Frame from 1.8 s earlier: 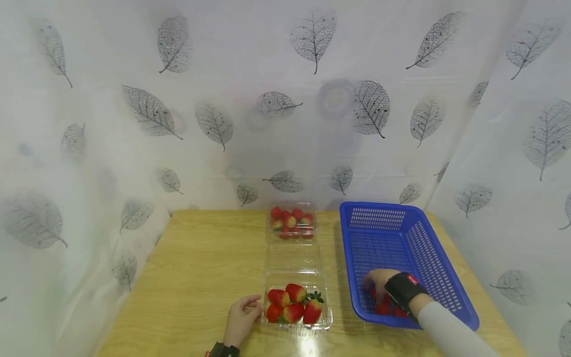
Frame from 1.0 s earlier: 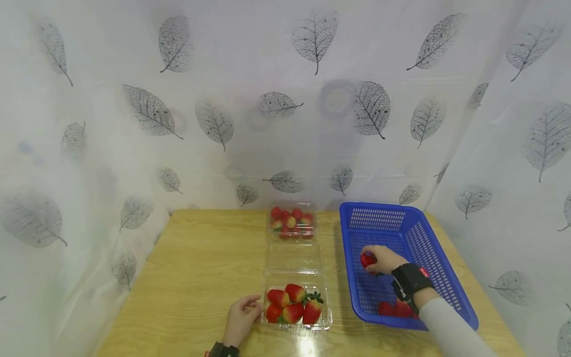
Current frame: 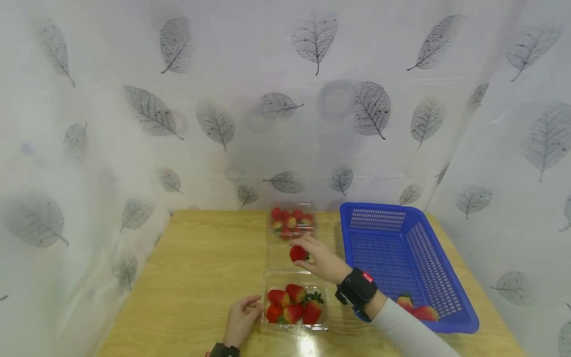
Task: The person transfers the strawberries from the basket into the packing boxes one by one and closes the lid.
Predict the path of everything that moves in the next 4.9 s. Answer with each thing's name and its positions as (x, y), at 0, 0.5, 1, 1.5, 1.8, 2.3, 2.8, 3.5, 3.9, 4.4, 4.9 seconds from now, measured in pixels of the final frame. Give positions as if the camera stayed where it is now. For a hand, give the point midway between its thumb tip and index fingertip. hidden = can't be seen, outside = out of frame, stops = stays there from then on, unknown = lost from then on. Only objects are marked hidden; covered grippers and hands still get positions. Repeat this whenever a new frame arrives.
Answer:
red strawberry: (299, 254) (288, 297) (291, 304) (289, 299) (296, 302) stops
red strawberry with a pale top: (404, 302) (404, 302) (404, 302) (404, 302) (404, 302) (404, 302) (404, 302) (402, 309) (403, 310) (379, 259) (326, 239)
right hand: (292, 255) (283, 301) (289, 310) (286, 299) (301, 258) (358, 240) (382, 275) (400, 304) (402, 307) (377, 259) (324, 241)

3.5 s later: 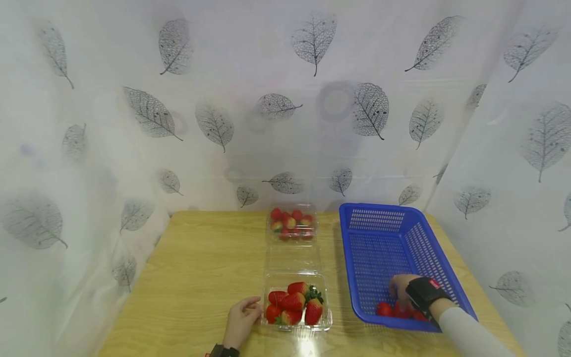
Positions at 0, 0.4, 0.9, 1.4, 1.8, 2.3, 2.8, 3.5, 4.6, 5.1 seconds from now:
red strawberry with a pale top: (401, 309) (402, 310) (378, 259) (325, 239) (290, 266) (285, 290) (286, 294) stops
right hand: (399, 305) (401, 308) (377, 260) (323, 242) (287, 269) (280, 292) (281, 296) (285, 272) (362, 252) (374, 296)

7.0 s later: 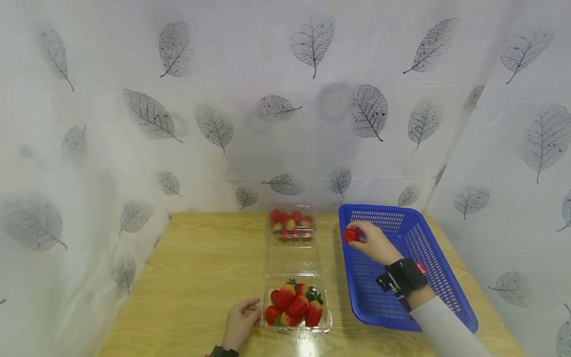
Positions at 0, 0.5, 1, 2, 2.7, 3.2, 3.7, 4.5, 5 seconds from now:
small red strawberry: (351, 235) (311, 251) (301, 285) (294, 294) stops
right hand: (349, 237) (307, 254) (298, 289) (291, 298) (296, 271) (355, 228) (393, 256) (413, 307) (418, 311)

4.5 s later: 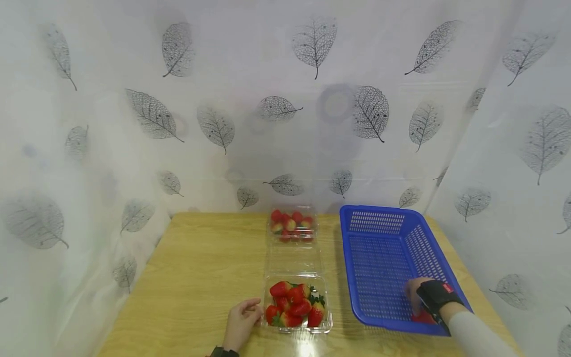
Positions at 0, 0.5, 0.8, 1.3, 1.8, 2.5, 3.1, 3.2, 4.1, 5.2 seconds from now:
long red strawberry: (423, 316) (419, 316) (418, 315) (381, 244) (314, 242) (270, 306) stops
right hand: (413, 308) (418, 312) (414, 306) (380, 248) (314, 244) (267, 306) (267, 307) (268, 306) (309, 241) (316, 254)

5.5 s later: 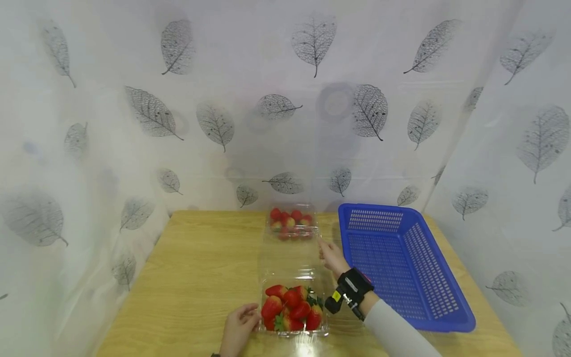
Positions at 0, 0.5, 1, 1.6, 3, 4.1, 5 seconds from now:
clear plastic clamshell box: (293, 303) (294, 299) (295, 297) (294, 298) (293, 298) (293, 297) (290, 275)
left hand: (260, 311) (260, 306) (258, 304) (259, 310) (262, 314) (277, 310) (275, 283)
right hand: (319, 244) (323, 251) (324, 277) (325, 293) (327, 309) (307, 308) (304, 283)

